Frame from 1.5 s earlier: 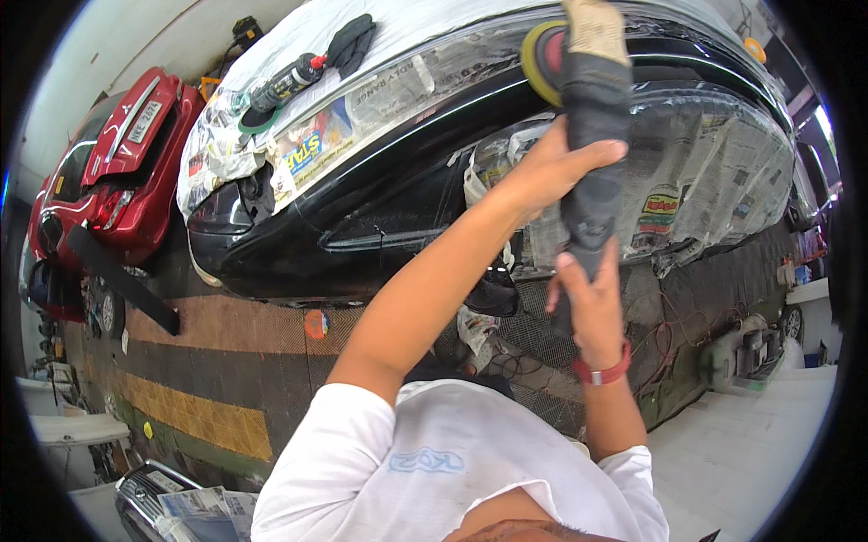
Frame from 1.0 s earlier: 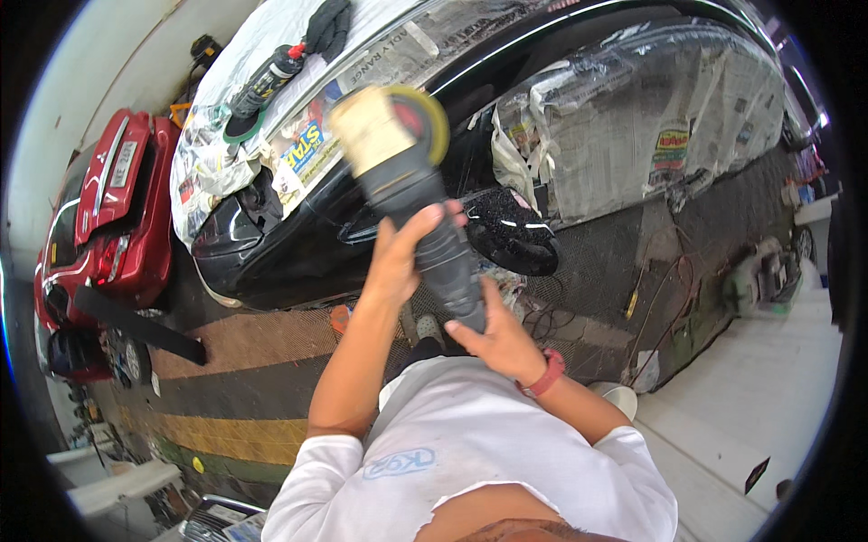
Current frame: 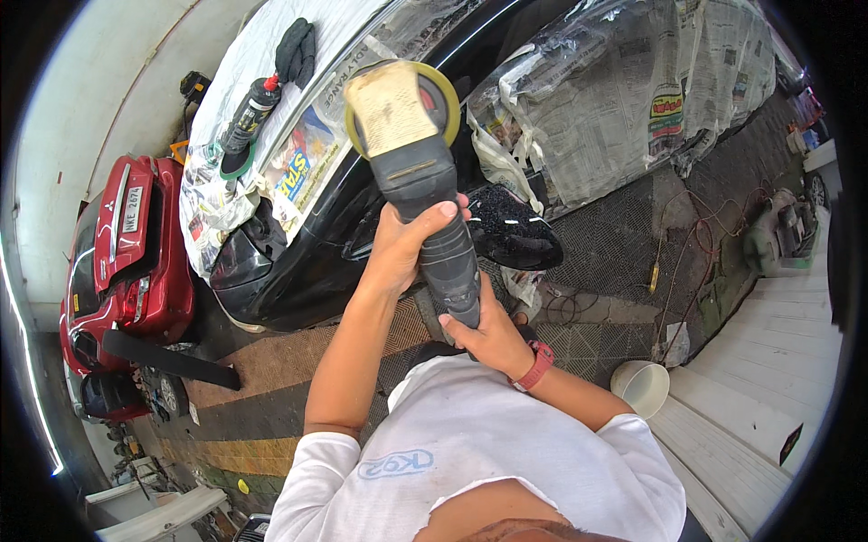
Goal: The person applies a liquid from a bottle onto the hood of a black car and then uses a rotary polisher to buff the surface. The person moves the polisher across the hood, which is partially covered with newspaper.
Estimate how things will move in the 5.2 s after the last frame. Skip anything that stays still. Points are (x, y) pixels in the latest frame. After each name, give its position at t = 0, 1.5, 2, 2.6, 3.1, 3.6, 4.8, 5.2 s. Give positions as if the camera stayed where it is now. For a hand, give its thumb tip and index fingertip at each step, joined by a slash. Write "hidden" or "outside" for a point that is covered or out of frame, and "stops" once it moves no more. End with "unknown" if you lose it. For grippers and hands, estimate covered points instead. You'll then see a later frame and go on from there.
black rotary polisher with yellow pad: (419, 183) (468, 102) (352, 277) (477, 89) (552, 50) (330, 268) (332, 263) (336, 301)
left hand: (442, 207)/(446, 195) (511, 140)/(493, 114) (385, 289)/(377, 271) (521, 134)/(487, 102) (589, 85)/(547, 67) (339, 271)/(366, 262) (336, 266)/(370, 249) (347, 310)/(362, 286)
right hand: (439, 323)/(460, 271) (421, 231)/(429, 209) (381, 331)/(386, 314) (409, 213)/(414, 212) (504, 194)/(504, 190) (401, 347)/(412, 291) (408, 355)/(418, 283) (407, 360)/(406, 306)

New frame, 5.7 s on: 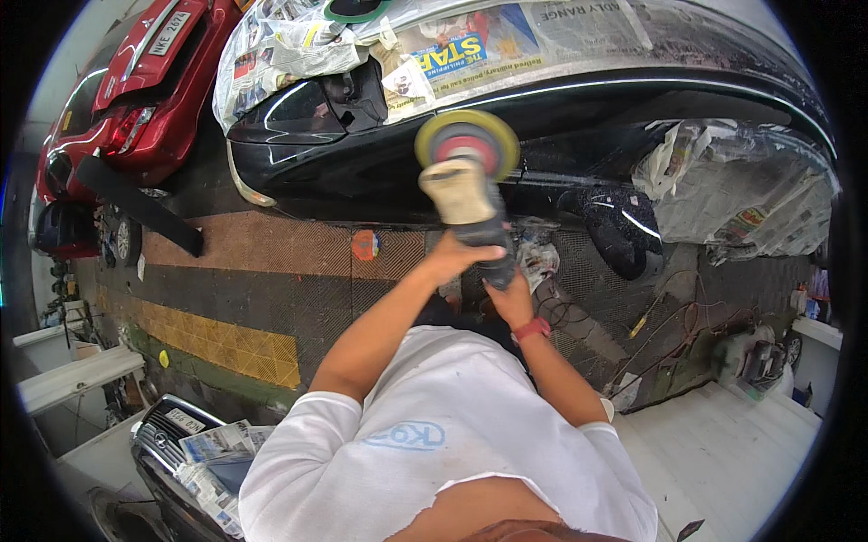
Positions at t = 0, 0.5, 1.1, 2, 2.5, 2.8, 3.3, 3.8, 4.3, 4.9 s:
black rotary polisher with yellow pad: (475, 217) (458, 230) (436, 229) (400, 220) (530, 168) (599, 177) (445, 217) (670, 137) (766, 135) (406, 179)
left hand: (501, 252)/(501, 224) (489, 260)/(483, 241) (473, 258)/(470, 244) (425, 238)/(434, 222) (556, 209)/(550, 193) (610, 226)/(599, 193) (483, 246)/(472, 223) (687, 194)/(655, 129) (778, 171)/(739, 138) (399, 185)/(444, 193)
right hand: (486, 282)/(497, 264) (489, 278)/(499, 256) (477, 280)/(486, 258) (450, 284)/(469, 256) (511, 291)/(542, 264) (535, 279)/(562, 260) (459, 266)/(476, 238) (561, 199)/(564, 189) (706, 214)/(697, 215) (460, 303)/(485, 243)

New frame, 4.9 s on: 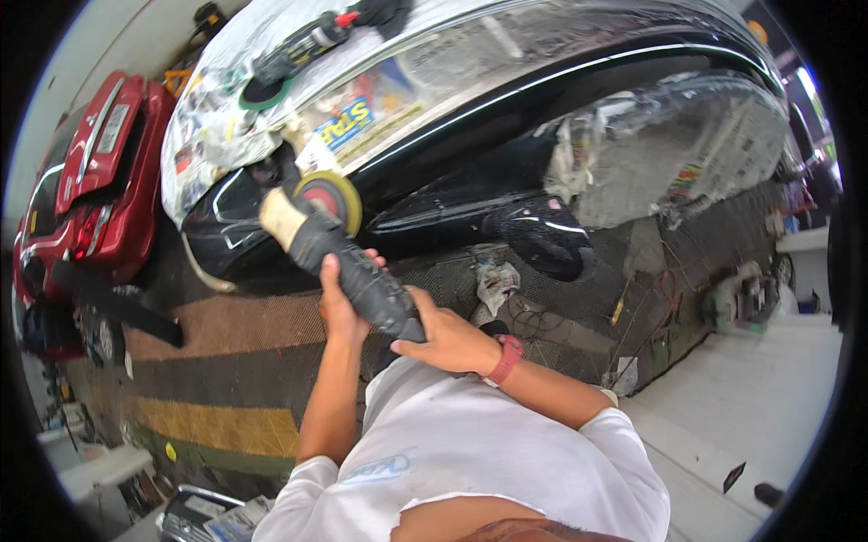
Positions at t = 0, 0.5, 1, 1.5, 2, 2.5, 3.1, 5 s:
black rotary polisher with yellow pad: (328, 251) (614, 103) (687, 101) (348, 256) (405, 218) (677, 72) (374, 235) (331, 259)
left hand: (324, 257)/(368, 252) (637, 119)/(626, 116) (708, 129)/(669, 100) (382, 270)/(375, 248) (445, 252)/(431, 225) (689, 108)/(654, 77) (417, 266)/(404, 243) (356, 266)/(375, 258)
right hand: (400, 347)/(413, 287) (636, 248)/(633, 203) (670, 211)/(661, 199) (413, 323)/(419, 275) (423, 297)/(437, 258) (596, 140)/(596, 134) (395, 303)/(410, 271) (401, 340)/(415, 295)

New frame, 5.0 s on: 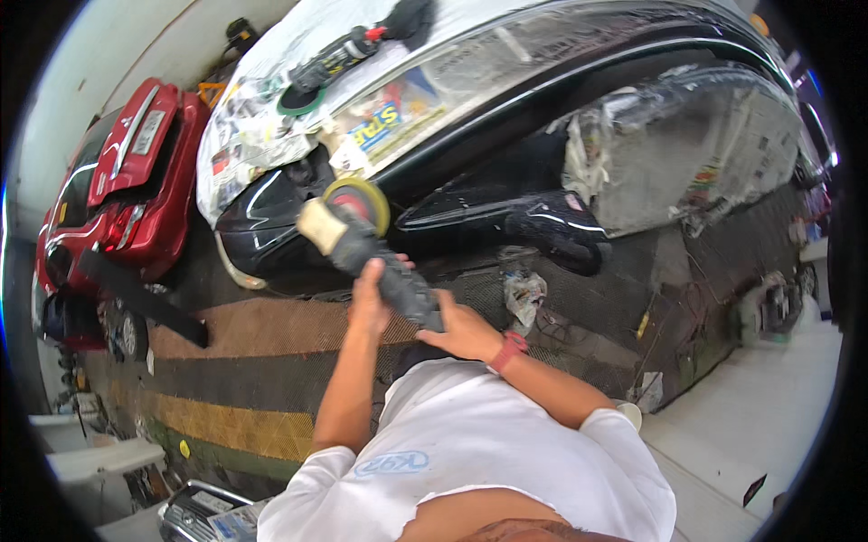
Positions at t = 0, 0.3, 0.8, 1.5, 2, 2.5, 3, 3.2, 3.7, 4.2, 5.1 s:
black rotary polisher with yellow pad: (359, 252) (381, 218) (698, 75) (504, 144) (601, 115) (756, 78) (787, 86) (780, 77) (713, 98) (775, 85) (773, 86)
left hand: (383, 258)/(401, 254) (386, 219)/(408, 223) (708, 62)/(696, 75) (539, 176)/(523, 159) (637, 153)/(619, 132) (768, 99)/(743, 79) unknown
right hand: (424, 331)/(438, 289) (449, 327)/(461, 275) (718, 169)/(700, 153) (518, 269)/(533, 226) (609, 229)/(615, 193) (743, 134)/(736, 131) (802, 121)/(789, 120) (801, 131)/(788, 127) (758, 180)/(718, 133) (772, 149)/(770, 126) (759, 135)/(755, 119)

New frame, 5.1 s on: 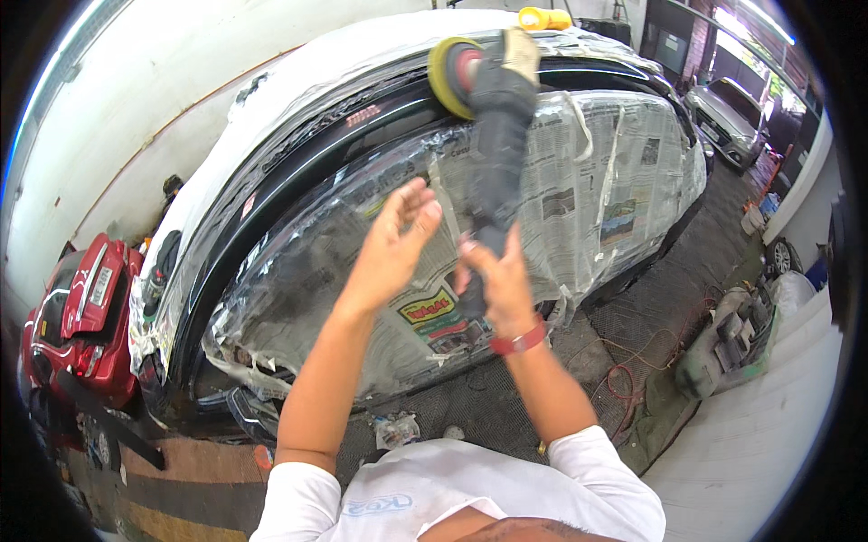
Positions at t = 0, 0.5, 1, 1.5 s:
black rotary polisher with yellow pad: (500, 125) (301, 233) (478, 127) (253, 279)
left hand: (435, 207)/(424, 184) (326, 243)/(319, 231) (511, 153)/(460, 145) (262, 318)/(260, 278)
right hand: (464, 244)/(486, 208) (321, 344)/(353, 287) (405, 241)/(435, 210) (280, 391)/(295, 355)

